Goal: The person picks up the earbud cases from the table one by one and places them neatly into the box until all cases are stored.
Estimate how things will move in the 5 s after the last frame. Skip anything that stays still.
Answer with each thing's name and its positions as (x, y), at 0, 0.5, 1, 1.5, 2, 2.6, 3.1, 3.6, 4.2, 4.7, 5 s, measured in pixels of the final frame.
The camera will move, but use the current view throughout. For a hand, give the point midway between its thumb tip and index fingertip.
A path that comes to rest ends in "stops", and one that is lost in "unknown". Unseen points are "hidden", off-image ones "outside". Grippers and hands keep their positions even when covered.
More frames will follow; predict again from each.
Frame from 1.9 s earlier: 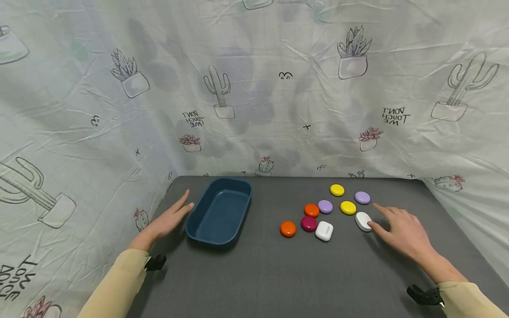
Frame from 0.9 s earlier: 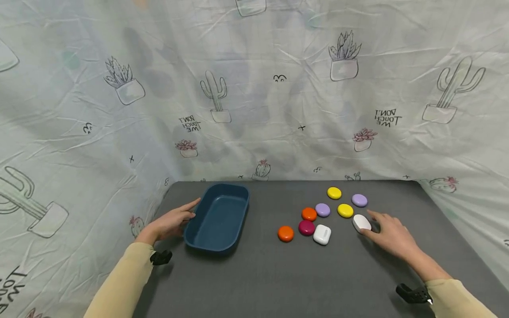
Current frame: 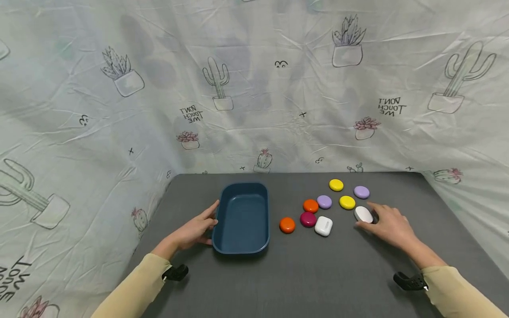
white oval earbud case: (363, 216) (363, 208) (365, 207) (365, 207) (365, 207) (365, 207) (364, 204) (331, 190) (279, 190) (258, 206) (257, 216)
right hand: (362, 215) (360, 208) (368, 207) (367, 207) (367, 209) (367, 209) (363, 206) (332, 193) (278, 193) (258, 209) (257, 221)

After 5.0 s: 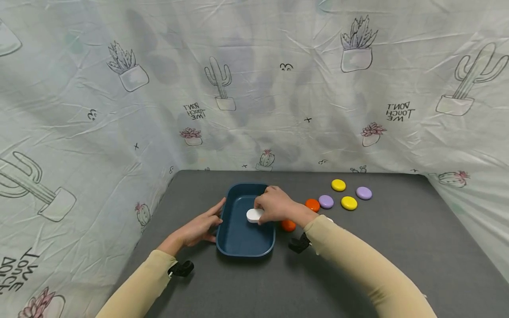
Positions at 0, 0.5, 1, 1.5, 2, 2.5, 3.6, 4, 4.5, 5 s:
round lavender earbud case: (364, 193) (364, 193) (364, 193) (364, 193) (364, 193) (364, 193) (363, 193) (363, 193) (356, 184) (321, 184)
right hand: (255, 219) (253, 214) (285, 197) (334, 183) (357, 181) (366, 190) (364, 193) (363, 193) (355, 185) (319, 186)

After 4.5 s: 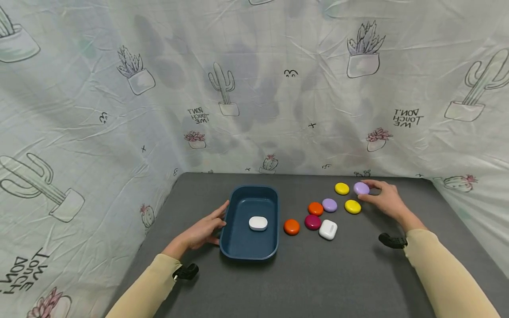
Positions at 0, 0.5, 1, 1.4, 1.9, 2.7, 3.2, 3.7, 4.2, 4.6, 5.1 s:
round lavender earbud case: (361, 189) (324, 188) (287, 195) (270, 204) (251, 215) (242, 230) stops
right hand: (360, 190) (323, 190) (285, 197) (267, 206) (248, 216) (241, 219) (253, 210) (291, 200) (329, 197) (350, 199) (356, 207)

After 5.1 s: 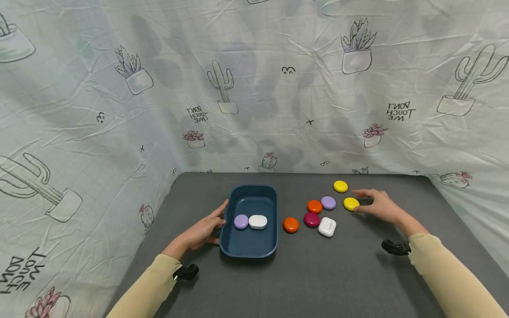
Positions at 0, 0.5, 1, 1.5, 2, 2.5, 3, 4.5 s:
round yellow earbud case: (352, 204) (352, 204) (351, 204) (351, 202) (351, 200) (335, 193) (307, 193) (253, 231)
right hand: (352, 201) (350, 203) (349, 204) (349, 203) (349, 201) (334, 195) (305, 195) (251, 233)

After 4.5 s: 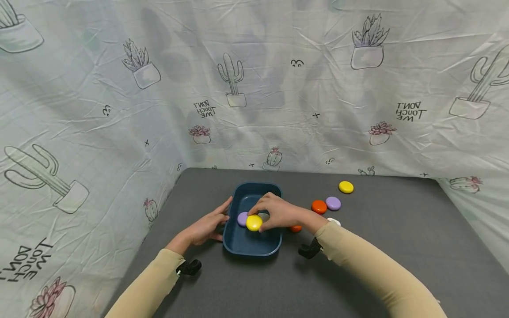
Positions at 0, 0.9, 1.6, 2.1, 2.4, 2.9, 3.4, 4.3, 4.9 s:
right hand: (251, 225) (254, 223) (276, 207) (305, 196) (322, 192) (340, 187) (356, 183) (351, 187) (350, 183)

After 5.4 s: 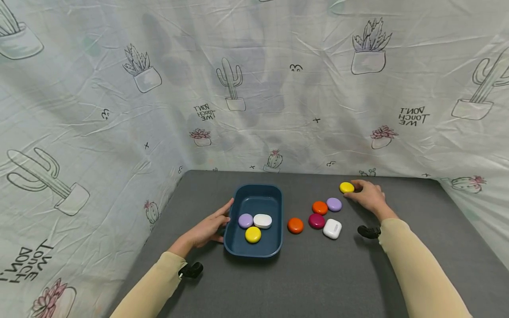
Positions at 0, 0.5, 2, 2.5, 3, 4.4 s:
round yellow earbud case: (347, 188) (347, 188) (329, 180) (304, 186) (283, 199) (266, 227)
right hand: (348, 188) (348, 188) (329, 181) (302, 188) (281, 202) (264, 230)

